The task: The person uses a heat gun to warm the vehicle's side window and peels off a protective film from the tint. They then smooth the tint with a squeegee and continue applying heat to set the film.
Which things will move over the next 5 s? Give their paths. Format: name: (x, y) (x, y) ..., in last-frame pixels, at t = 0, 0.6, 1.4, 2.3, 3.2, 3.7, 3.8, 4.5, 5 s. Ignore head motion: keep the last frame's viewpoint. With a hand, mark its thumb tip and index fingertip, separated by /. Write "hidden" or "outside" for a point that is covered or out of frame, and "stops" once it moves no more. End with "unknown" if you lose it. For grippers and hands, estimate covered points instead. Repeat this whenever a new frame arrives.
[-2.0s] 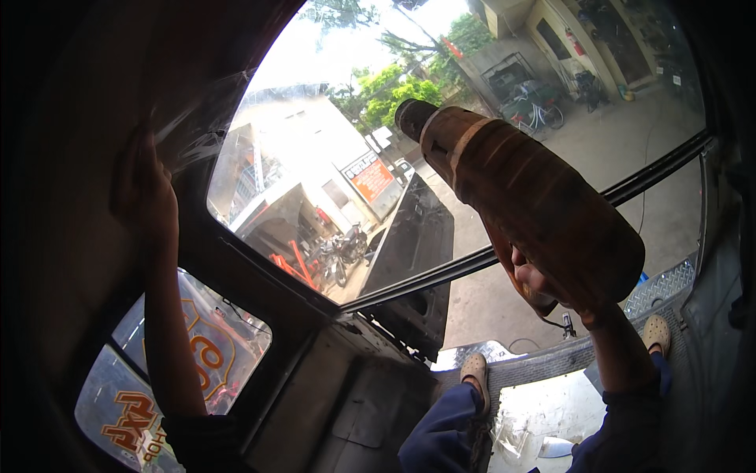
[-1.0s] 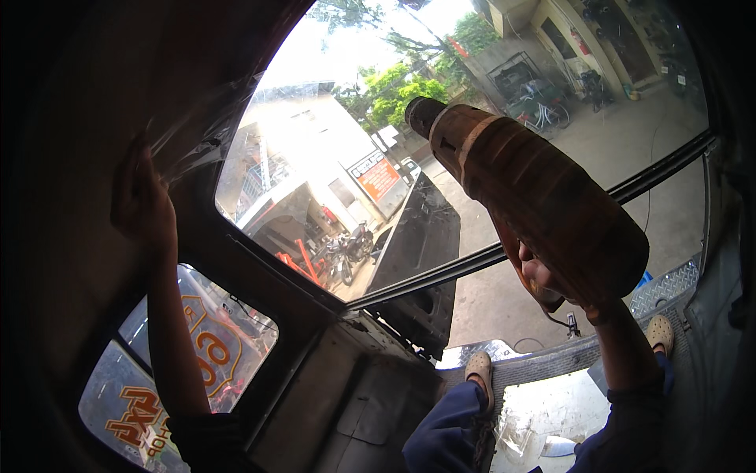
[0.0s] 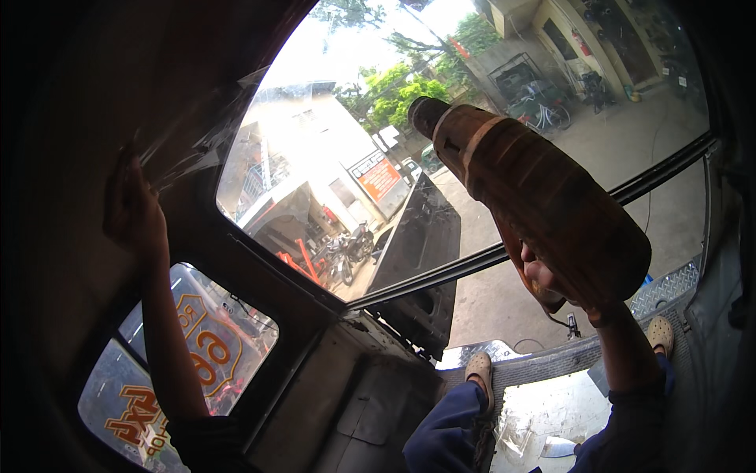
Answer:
orange heat gun: (541, 201) (539, 201) (534, 206) (530, 213) stops
large clear film sheet: (203, 136) (202, 141) (197, 151) (188, 160) (186, 172) (190, 178) (190, 178) (192, 182) (193, 184)
left hand: (136, 165)/(132, 147) (129, 172)/(125, 158) (122, 191)/(118, 177) (120, 206)/(117, 191) (121, 229)/(116, 215) (119, 243)/(116, 229) (118, 245)/(115, 232) (117, 262)/(113, 251) (118, 269)/(117, 259)
right hand: (554, 245)/(529, 244) (526, 260)/(524, 247) (517, 277)/(520, 259) (519, 279)/(516, 265) (516, 279)/(517, 263) (517, 283)/(516, 267) (517, 278)/(516, 263) (528, 269)/(516, 267) (515, 290)/(515, 270)

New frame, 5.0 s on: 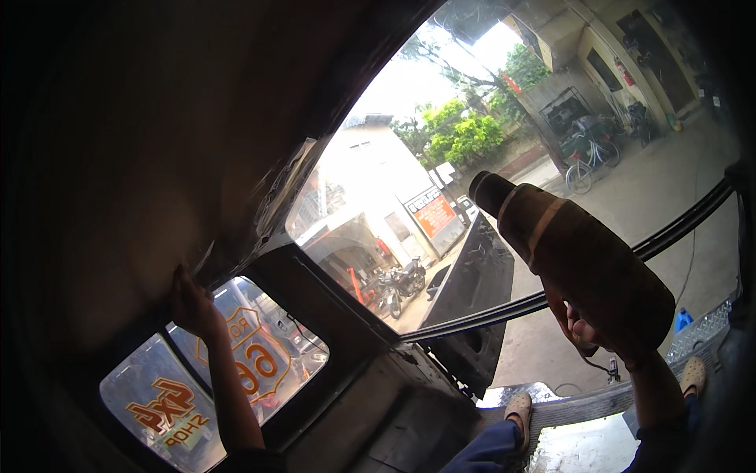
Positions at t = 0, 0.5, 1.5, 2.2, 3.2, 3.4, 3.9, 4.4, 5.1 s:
orange heat gun: (581, 257) (581, 260) (582, 255) (589, 249) (588, 255) (589, 255) (587, 246) (588, 236) (583, 239)
large clear film sheet: (269, 207) (271, 218) (282, 236) (281, 240) (279, 248) (278, 249) (274, 263) (267, 269) (265, 271)
left hand: (184, 272)/(182, 263) (186, 287)/(186, 281) (192, 313)/(194, 306) (198, 326)/(198, 321) (203, 343)/(204, 336) (203, 345)/(204, 339) (204, 351)/(208, 346) (198, 356)/(203, 350) (193, 359)/(197, 356)
right hand: (565, 330)/(567, 311) (570, 328)/(570, 315) (574, 313)/(569, 305) (578, 318)/(579, 305) (579, 328)/(572, 304) (578, 328)/(573, 301) (588, 322)/(584, 275) (595, 313)/(590, 269) (590, 318)/(587, 271)

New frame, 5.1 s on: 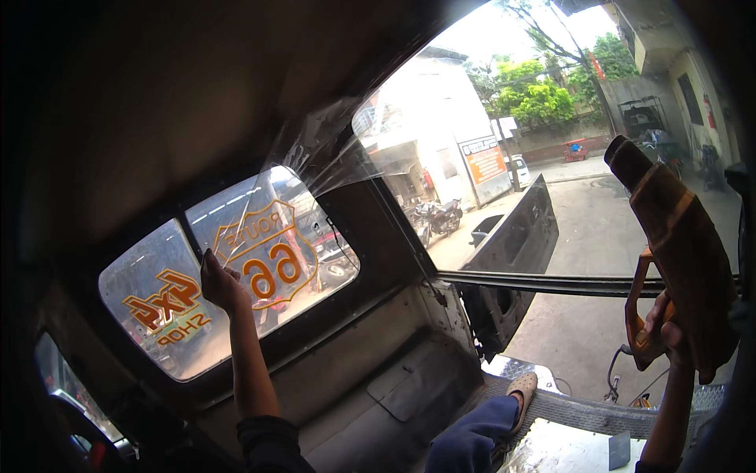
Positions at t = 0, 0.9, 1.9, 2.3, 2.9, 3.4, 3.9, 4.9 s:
orange heat gun: (678, 246) (687, 243) (682, 248) (682, 251) (680, 255) (672, 261) (651, 276) (649, 271)
large clear film sheet: (317, 163) (401, 229) (422, 218) (409, 219) (398, 229) (389, 242) (382, 247) (364, 245)
left hand: (208, 252)/(213, 249) (330, 146)/(319, 148) (381, 130)/(378, 150) (370, 138)/(370, 158) (358, 150)/(356, 170) (344, 165)/(341, 185) (333, 181)/(331, 200) (322, 203)/(322, 220)
right hand: (661, 330)/(667, 280) (666, 319)/(671, 274) (663, 324)/(668, 278) (663, 325)/(667, 279) (661, 328)/(663, 285) (654, 339)/(656, 294) (631, 344)/(637, 316) (626, 341)/(631, 306)

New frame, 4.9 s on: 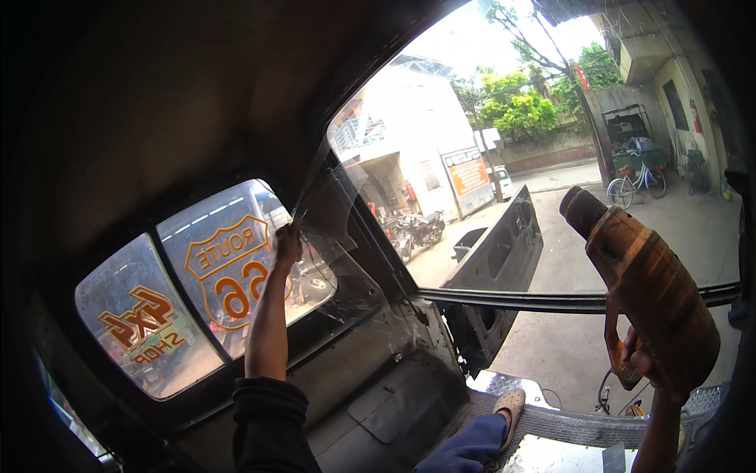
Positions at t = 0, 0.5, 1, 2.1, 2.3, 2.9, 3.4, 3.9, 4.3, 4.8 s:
orange heat gun: (647, 289) (654, 288) (648, 282) (665, 272) (649, 284) (666, 291) (645, 303) (644, 301) (638, 304) (628, 310)
large clear film sheet: (340, 263) (344, 260) (355, 336) hidden hidden hidden hidden hidden hidden hidden
small clear film scrap: hidden hidden hidden hidden hidden (361, 176) (354, 175) (346, 177) (340, 177) (329, 172)
left hand: (296, 218)/(297, 237) (301, 227)/(304, 245) (282, 280)/(289, 296) outside/(336, 472) (354, 278)/(354, 266) (355, 164)/(354, 170) (349, 168)/(348, 174) (338, 171)/(336, 174) (333, 171)/(332, 174) (320, 165)/(319, 165)
right hand: (624, 364)/(628, 326) (631, 362)/(635, 325) (629, 356)/(632, 316) (655, 358)/(654, 322) (640, 359)/(644, 322) (647, 359)/(654, 323) (639, 359)/(649, 320) (635, 356)/(646, 317) (633, 357)/(646, 316) (630, 360)/(645, 317)

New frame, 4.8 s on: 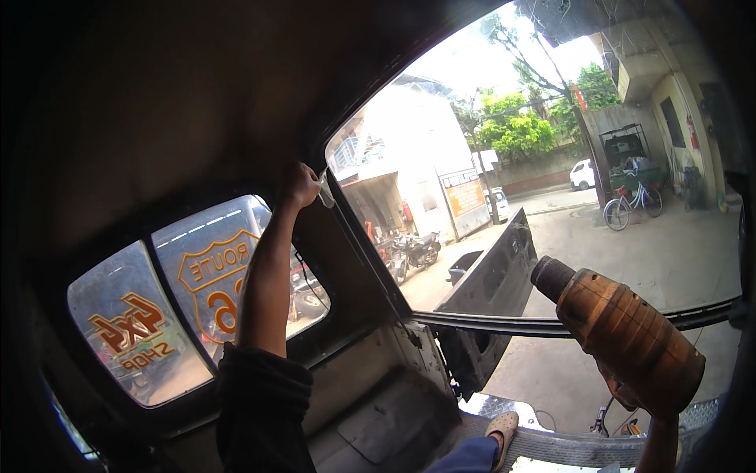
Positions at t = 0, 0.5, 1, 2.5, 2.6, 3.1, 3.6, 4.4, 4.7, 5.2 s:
orange heat gun: (624, 333) (630, 321) (633, 322) (619, 324) (620, 325) (618, 328) (625, 324) (633, 316) stops
small clear film scrap: (326, 192) (328, 213) (339, 379) hidden hidden hidden hidden hidden hidden hidden
left hand: (317, 184)/(316, 184) (320, 217)/(317, 217) (342, 316)/(348, 311) (339, 172)/(335, 172) (340, 174)/(336, 174) (349, 165)/(344, 167) (346, 177)/(343, 181) (355, 196)/(352, 195) (369, 183)/(353, 179) (350, 151)/(350, 159)
right hand: (625, 383)/(640, 339) (622, 385)/(640, 340) (619, 390)/(639, 343) (594, 400)/(624, 350) (597, 401)/(618, 353) (598, 401)/(622, 354) (596, 397)/(623, 346) (611, 383)/(616, 352) (612, 380)/(621, 343) (628, 371)/(622, 346)

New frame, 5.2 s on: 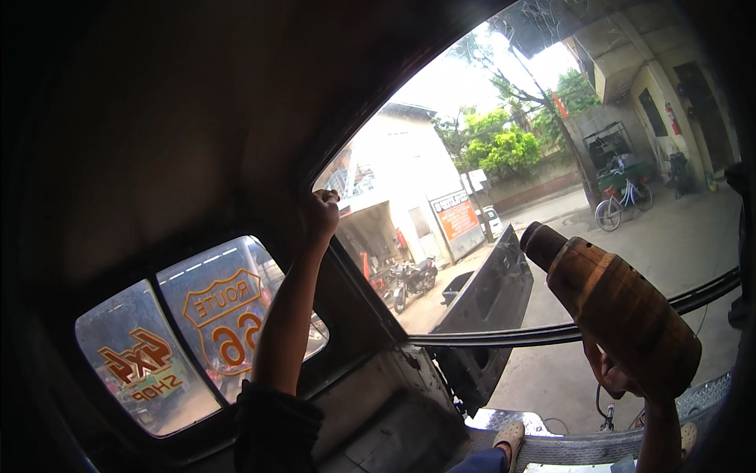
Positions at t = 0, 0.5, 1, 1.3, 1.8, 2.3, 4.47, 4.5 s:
orange heat gun: (617, 309) (627, 300) (624, 302) (626, 301) (626, 301) (629, 300) (650, 281) (651, 282)
left hand: (334, 191)/(335, 197) (334, 197)/(336, 200) (332, 202)/(333, 205) (335, 211)/(338, 213) (336, 224)/(340, 227) (334, 236)/(339, 239) (358, 260)/(354, 254) (354, 241)/(350, 229)
right hand: (618, 365)/(610, 342) (620, 359)/(610, 340) (621, 363)/(606, 344) (604, 371)/(609, 345) (617, 367)/(608, 343) (611, 371)/(614, 349) (648, 351)/(641, 341) (649, 348)/(641, 340)

